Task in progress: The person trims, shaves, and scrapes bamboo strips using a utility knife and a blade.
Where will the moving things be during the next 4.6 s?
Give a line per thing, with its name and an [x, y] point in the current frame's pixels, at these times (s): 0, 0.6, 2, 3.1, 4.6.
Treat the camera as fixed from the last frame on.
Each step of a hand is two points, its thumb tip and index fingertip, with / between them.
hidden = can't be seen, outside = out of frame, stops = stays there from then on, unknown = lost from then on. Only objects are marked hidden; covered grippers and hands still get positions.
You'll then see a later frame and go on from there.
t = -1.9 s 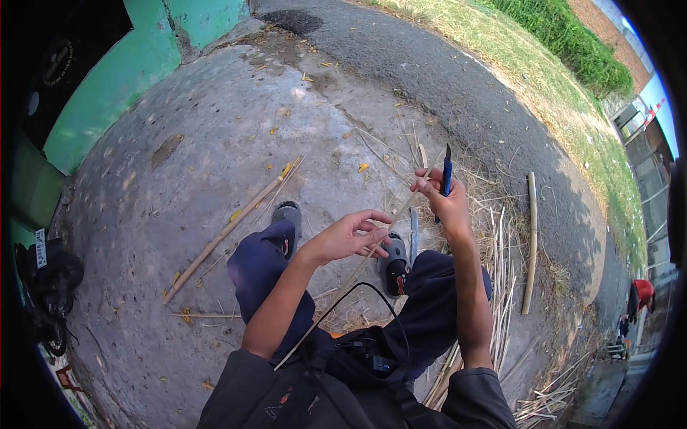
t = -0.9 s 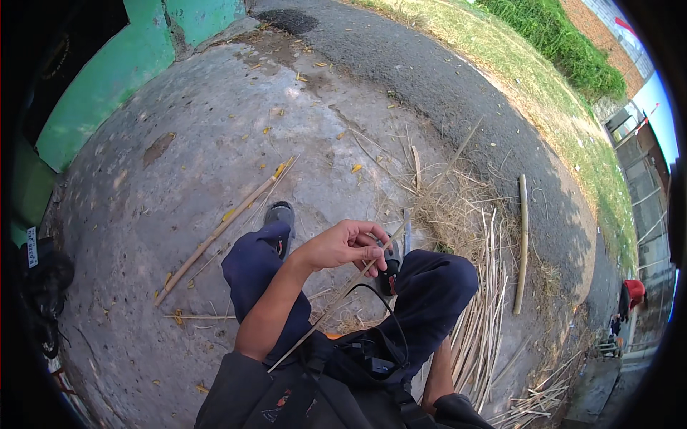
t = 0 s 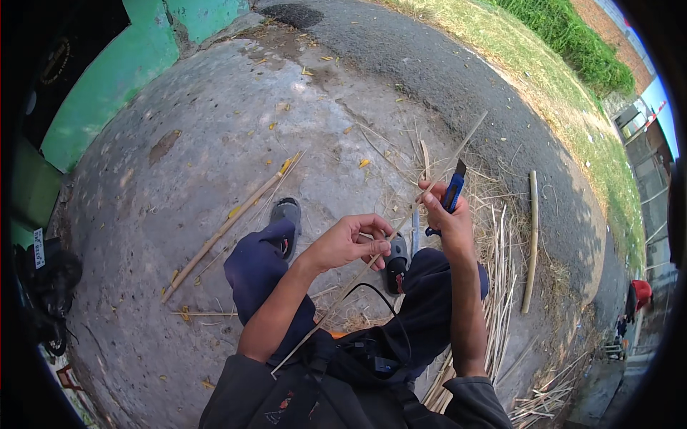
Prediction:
thin bamboo strip: [391, 237] [384, 227] [382, 255] [385, 251] [358, 231]
blue utility knife: [452, 193] [435, 213] [454, 200] [452, 205] [464, 210]
left hand: [387, 244]/[392, 235] [384, 231]/[386, 241] [376, 265]/[375, 270] [377, 256]/[378, 250] [357, 232]/[360, 233]
right hand: [427, 195]/[422, 183] [427, 209]/[427, 210] [451, 191]/[457, 206] [423, 208]/[425, 211] [438, 211]/[441, 205]

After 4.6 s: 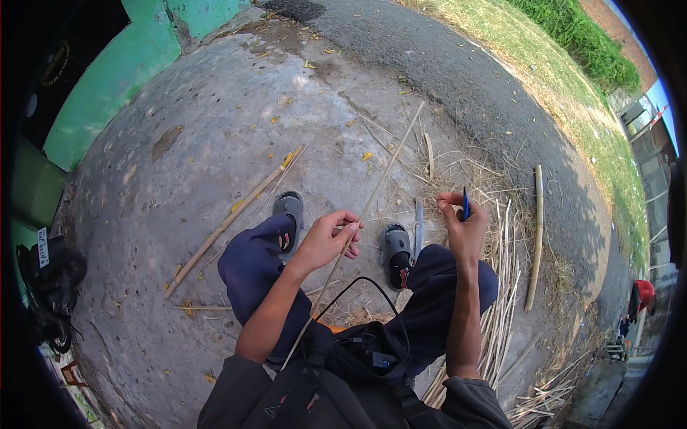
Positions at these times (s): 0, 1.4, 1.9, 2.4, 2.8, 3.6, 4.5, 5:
thin bamboo strip: [357, 225] [374, 227] [372, 258] [372, 224] [373, 225] [346, 279] [399, 229] [380, 225]
blue utility knife: [466, 205] [391, 225] [437, 195] [406, 207] [387, 224] [469, 195] [468, 179] [406, 205]
left hand: [356, 226]/[359, 228] [375, 233]/[380, 242] [370, 264]/[371, 272] [370, 234]/[377, 243] [370, 232]/[372, 241] [340, 284]/[342, 289] [413, 229]/[417, 231] [386, 211]/[396, 225]
right hand: [439, 206]/[442, 199] [389, 230]/[398, 227] [436, 194]/[438, 201] [408, 211]/[407, 209] [385, 229]/[394, 226] [476, 179]/[458, 180] [448, 175]/[446, 166] [405, 211]/[410, 207]

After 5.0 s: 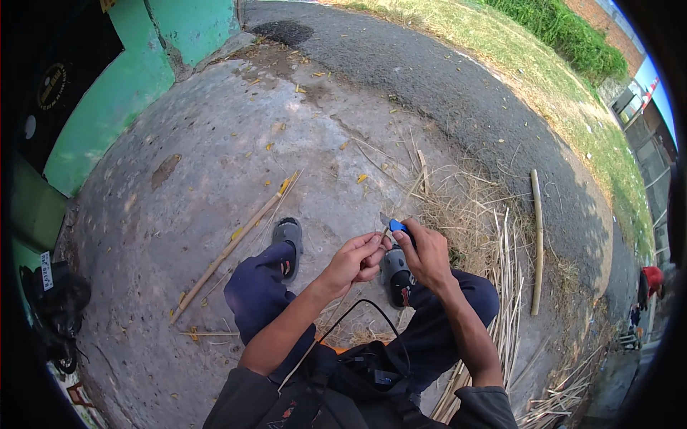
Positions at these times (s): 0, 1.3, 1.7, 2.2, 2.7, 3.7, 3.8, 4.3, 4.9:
thin bamboo strip: [372, 250] [370, 267] [370, 240] [371, 240] [370, 240] [346, 268] [346, 270] [344, 263] [373, 238]
blue utility knife: [397, 227] [440, 212] [392, 231] [391, 232] [389, 233] [409, 198] [412, 194] [443, 193] [451, 207]
left hand: [377, 236]/[388, 248] [372, 275]/[374, 278] [371, 246]/[380, 251] [373, 244]/[381, 250] [367, 246]/[369, 246] [350, 276]/[347, 276] [347, 279]/[345, 278] [348, 265]/[354, 276] [379, 237]/[388, 242]
right hand: [396, 234]/[402, 230] [426, 208]/[423, 204] [385, 239]/[395, 232] [385, 239]/[395, 233] [382, 240]/[393, 235] [410, 197]/[420, 195] [408, 196]/[419, 194] [437, 184]/[422, 182] [432, 201]/[434, 189]

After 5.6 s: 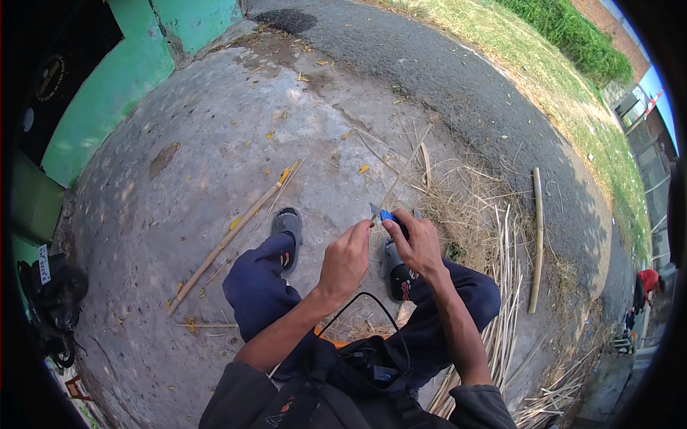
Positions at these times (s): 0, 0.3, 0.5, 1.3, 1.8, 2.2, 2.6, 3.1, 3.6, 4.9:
thin bamboo strip: [371, 222] [368, 221] [364, 222] [364, 224] [367, 223] [362, 230] [352, 292] [363, 235] [385, 251] [376, 228]
blue utility knife: [389, 218] [395, 211] [425, 205] [400, 206] [383, 218] [386, 212] [451, 177] [450, 160] [462, 174] [397, 215]
left hand: [369, 232]/[369, 224] [366, 230]/[366, 226] [363, 228]/[364, 225] [365, 229]/[368, 233] [366, 229]/[373, 237] [362, 232]/[365, 240] [349, 296]/[352, 300] [366, 239]/[371, 249] [389, 253]/[397, 251] [376, 232]/[384, 236]
right hand: [386, 222]/[392, 222] [391, 214]/[394, 219] [433, 193]/[413, 196] [405, 213]/[399, 209] [384, 226]/[389, 221] [385, 220]/[390, 215] [452, 177]/[453, 183] [435, 157]/[424, 156] [442, 171]/[440, 172] [395, 221]/[403, 222]

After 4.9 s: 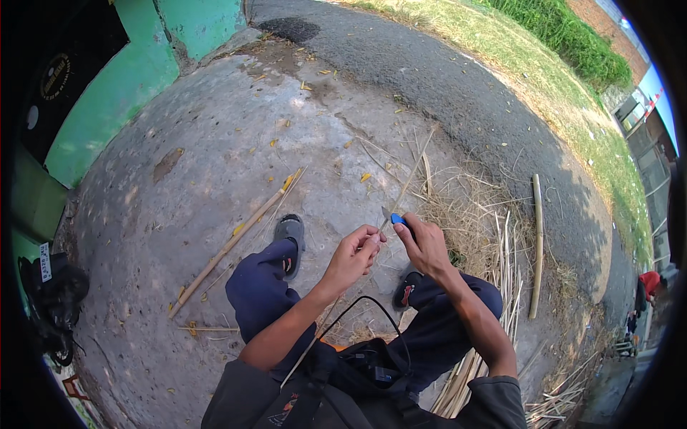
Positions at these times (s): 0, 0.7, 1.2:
thin bamboo strip: [378, 233] [379, 250] [373, 237]
blue utility knife: [398, 221] [421, 203] [384, 235]
left hand: [378, 237]/[385, 241] [386, 252]/[390, 264] [375, 243]/[375, 250]
right hand: [397, 227]/[404, 227] [416, 207]/[406, 209] [383, 243]/[393, 243]

